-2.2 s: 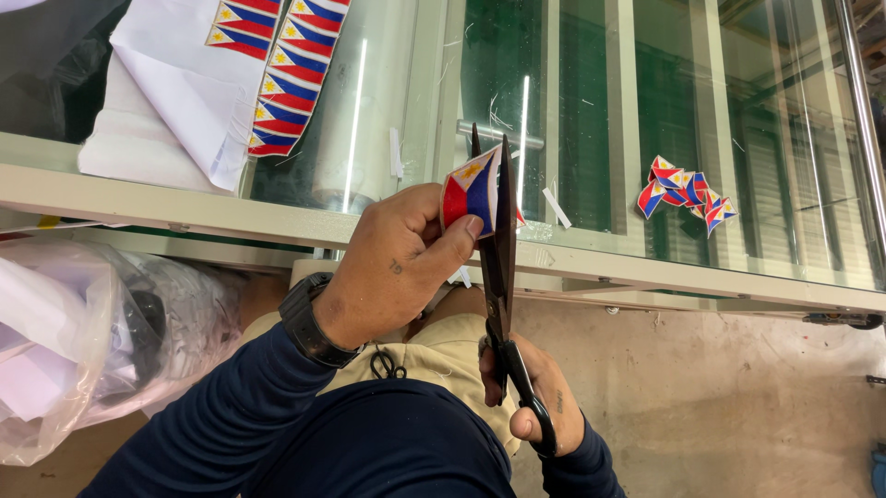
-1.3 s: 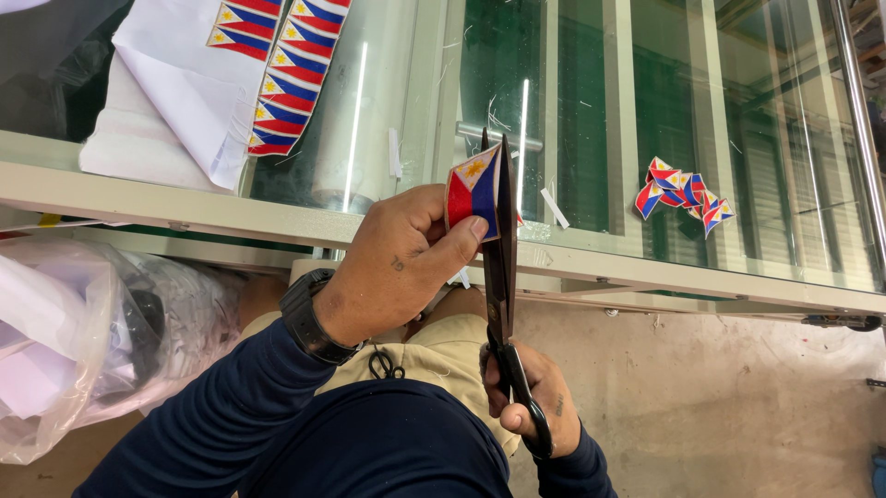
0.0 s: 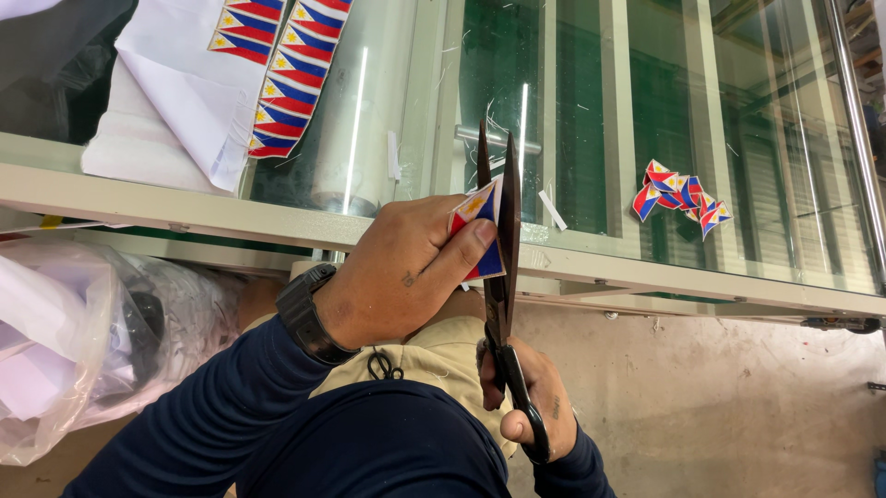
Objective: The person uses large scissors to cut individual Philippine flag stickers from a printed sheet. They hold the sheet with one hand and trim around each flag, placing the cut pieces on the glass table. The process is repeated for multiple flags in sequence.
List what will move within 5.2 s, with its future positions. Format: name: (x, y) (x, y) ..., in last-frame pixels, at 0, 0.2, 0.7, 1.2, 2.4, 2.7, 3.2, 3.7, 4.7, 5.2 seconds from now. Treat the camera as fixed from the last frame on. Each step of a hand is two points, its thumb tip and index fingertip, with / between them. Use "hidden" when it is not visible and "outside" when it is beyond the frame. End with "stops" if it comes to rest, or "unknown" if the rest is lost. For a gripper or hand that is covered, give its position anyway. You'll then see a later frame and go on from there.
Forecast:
large black scissors: (500, 307) (498, 307) (497, 308) (495, 304) (525, 261) (568, 190) (646, 180) (714, 235) (617, 255) (661, 124)
single Philippine flag sticker: (479, 230) (478, 231) (476, 239) (476, 248) (459, 243) (453, 303) (518, 248) (660, 172) stops
short strip of flag stickers: (509, 217) (509, 217) (509, 217) (509, 217) (509, 217) (509, 217) (509, 217) (509, 217) (503, 193) (554, 162)
left hand: (487, 223)/(483, 238) (485, 222)/(486, 240) (474, 209)/(478, 231) (478, 225)/(471, 248) (471, 234)/(458, 255) (472, 311)/(442, 310) (418, 273)/(419, 274) (379, 226)/(370, 211) (425, 182)/(423, 172) (442, 170)/(445, 113)
right hand: (516, 429)/(491, 379) (515, 429)/(493, 380) (510, 424)/(493, 384) (520, 430)/(478, 362) (499, 363)/(497, 332) (492, 293)/(511, 261) (568, 245)/(584, 229) (662, 228)/(670, 237) (548, 283)/(559, 272) (573, 162)/(601, 158)

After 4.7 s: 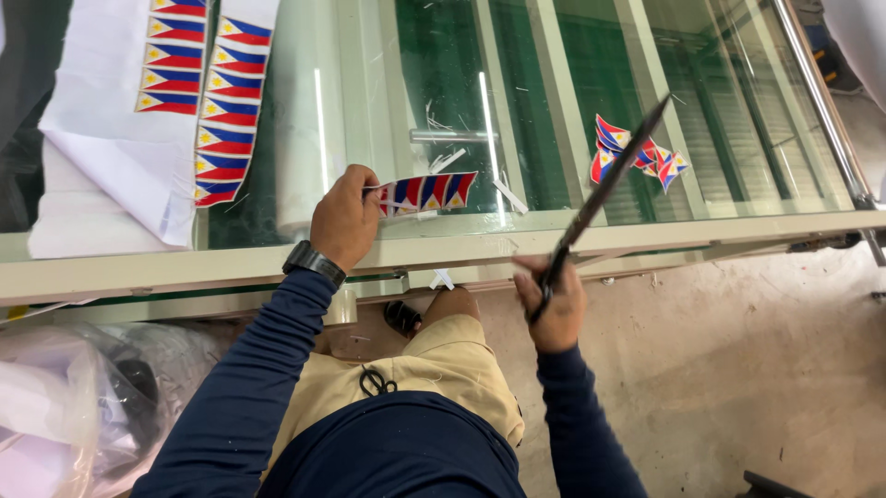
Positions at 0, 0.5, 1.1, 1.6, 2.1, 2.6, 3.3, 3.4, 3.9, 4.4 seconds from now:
large black scissors: (577, 225) (584, 90) (543, 215) (436, 289) (434, 288) (444, 288) (455, 294) (459, 296) (462, 298) (455, 294)
short strip of flag stickers: (422, 192) (469, 148) (387, 117) (392, 157) (417, 164) (433, 157) (446, 160) (450, 159) (454, 160) (458, 177)
left hand: (378, 193)/(373, 184) (390, 179)/(379, 123) (356, 162)/(367, 175) (359, 196)/(374, 195) (382, 207)/(391, 202) (390, 205)/(397, 209) (394, 210)/(400, 219) (395, 211)/(400, 222) (397, 214)/(411, 213) (395, 205)/(402, 222)
right hand: (517, 266)/(526, 253) (511, 144)/(536, 135) (537, 299)/(516, 269) (470, 370)/(453, 349) (469, 372)/(447, 351) (480, 382)/(452, 351) (486, 395)/(465, 361) (486, 398)/(470, 363) (482, 401)/(477, 371) (494, 402)/(458, 361)

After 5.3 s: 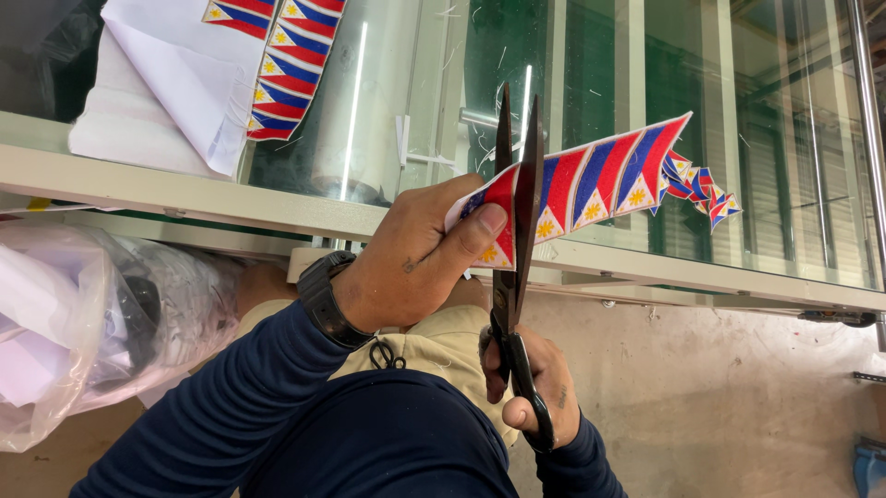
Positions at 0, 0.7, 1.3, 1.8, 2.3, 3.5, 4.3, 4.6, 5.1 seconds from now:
large black scissors: (508, 290) (508, 294) (503, 286) (497, 280) (485, 213) (496, 294) (499, 290) (500, 287) (504, 283)
short strip of flag stickers: (570, 190) (566, 203) (570, 208) (559, 201) (489, 193) stops
single Philippine flag sticker: hidden hidden hidden hidden (392, 160) (431, 178) (456, 188) (459, 188) (464, 187)
left hand: (499, 211)/(488, 232) (496, 219)/(515, 223) (495, 214)/(516, 229) (486, 208)/(520, 215) (410, 163)/(403, 174) (459, 180)/(475, 162) (489, 192)/(489, 167) (491, 190)/(490, 163) (496, 190)/(495, 163)
right hand: (519, 419)/(496, 370) (528, 426)/(485, 357) (513, 404)/(486, 356) (504, 387)/(485, 353) (493, 271)/(474, 270) (521, 409)/(474, 345) (510, 421)/(473, 342) (508, 421)/(475, 347) (504, 411)/(487, 360)

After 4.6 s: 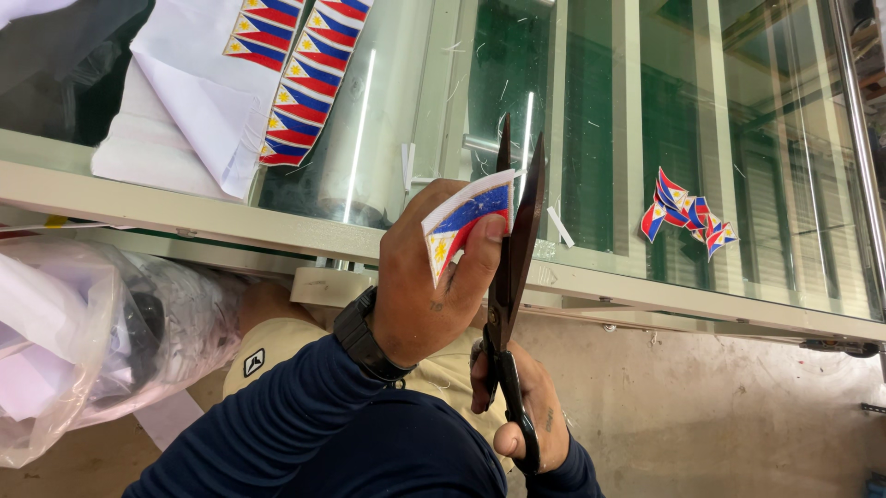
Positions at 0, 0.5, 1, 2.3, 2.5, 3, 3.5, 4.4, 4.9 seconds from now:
large black scissors: (503, 313) (506, 309) (503, 312) (562, 228) (502, 297) (491, 311) (492, 314) stops
single Philippine flag sticker: (467, 219) (472, 218) (468, 217) (468, 256) (434, 209) (458, 202) (464, 202) (463, 204) (472, 224)
left hand: (497, 222)/(496, 196) (502, 222)/(501, 197) (498, 219)/(500, 198) (475, 270)/(488, 268) (441, 226)/(450, 218) (467, 216)/(446, 229) (471, 217)/(443, 235) (473, 215)/(469, 224) (474, 216)/(477, 234)
right hand: (511, 446)/(478, 371) (506, 436)/(489, 385) (500, 431)/(492, 392) (497, 326)/(505, 300) (526, 405)/(480, 350) (508, 425)/(476, 363) (511, 429)/(481, 370) (502, 421)/(495, 384) (520, 436)/(482, 376)

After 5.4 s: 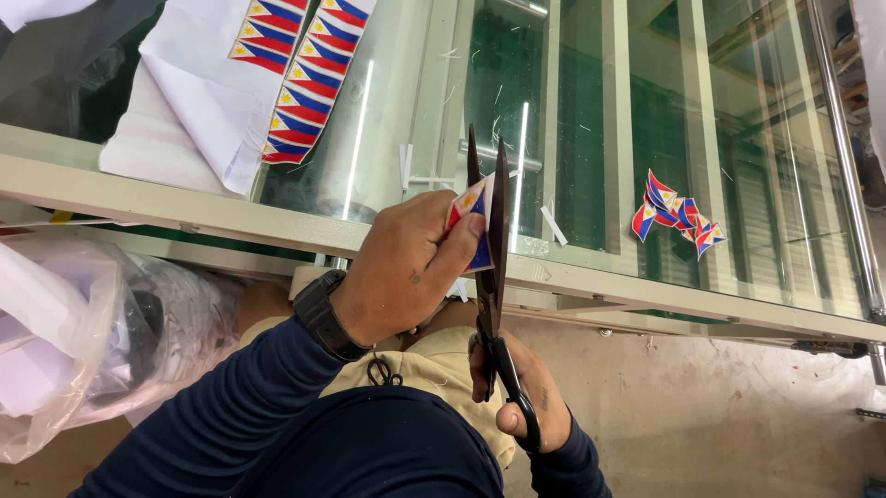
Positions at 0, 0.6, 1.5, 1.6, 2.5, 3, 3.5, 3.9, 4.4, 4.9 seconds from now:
large black scissors: (490, 304) (496, 307) (495, 309) (494, 309) (793, 261) (704, 285) (653, 305) (500, 294) (469, 305) (465, 303)
short strip of flag stickers: (469, 222) (469, 222) (469, 222) (469, 222) (469, 222) (477, 225) (484, 164) (439, 168) (444, 158) (454, 183)
single Philippine flag sticker: (472, 223) (477, 232) (474, 236) (472, 236) (656, 254) (683, 211) stops
left hand: (475, 219)/(455, 240) (481, 222)/(479, 241) (479, 220)/(486, 233) (476, 220)/(474, 245) (405, 232)/(407, 233) (434, 214)/(433, 192) (406, 181)/(401, 170) (382, 164)/(365, 140) (418, 194)/(383, 146) (430, 198)/(423, 205)
right hand: (509, 420)/(475, 364) (510, 420)/(487, 371) (502, 415)/(495, 380) (501, 414)/(495, 381) (685, 273)/(708, 271) (662, 277)/(658, 288) (565, 328)/(578, 328) (511, 394)/(474, 352) (486, 396)/(462, 365) (486, 400)/(465, 364)

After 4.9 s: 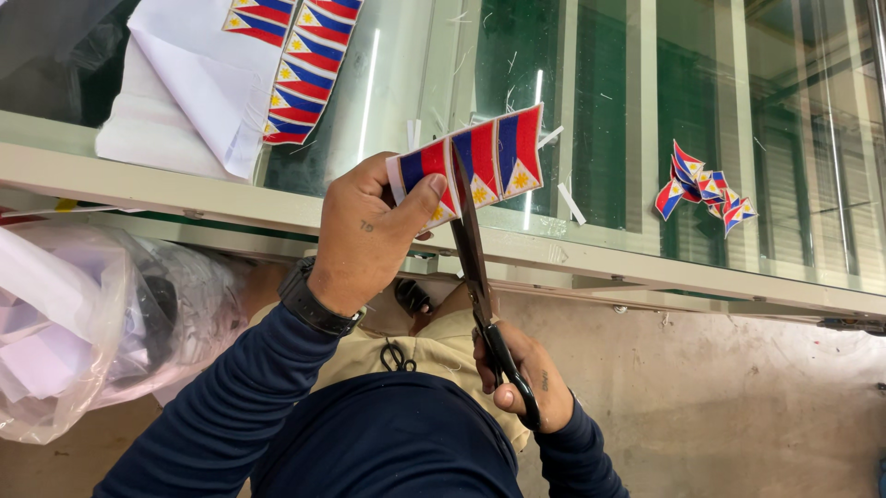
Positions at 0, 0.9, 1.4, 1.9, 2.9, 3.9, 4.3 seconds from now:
large black scissors: (479, 290) (495, 294) (502, 297) (507, 297) (514, 292) (509, 291) (503, 287)
short strip of flag stickers: (468, 167) (478, 163) (499, 167) (512, 167) (545, 154) (537, 178) (535, 194)
left hand: (441, 180)/(433, 188) (460, 211)/(465, 205) (479, 212)/(471, 217) (483, 210)/(479, 212) (497, 202)/(502, 195) (485, 184)/(493, 190) (486, 196)/(490, 212)
right hand: (502, 395)/(479, 353) (521, 418)/(486, 363) (522, 416)/(490, 362) (526, 417)/(496, 369) (524, 406)/(507, 369) (537, 402)/(499, 356) (532, 404)/(495, 359)

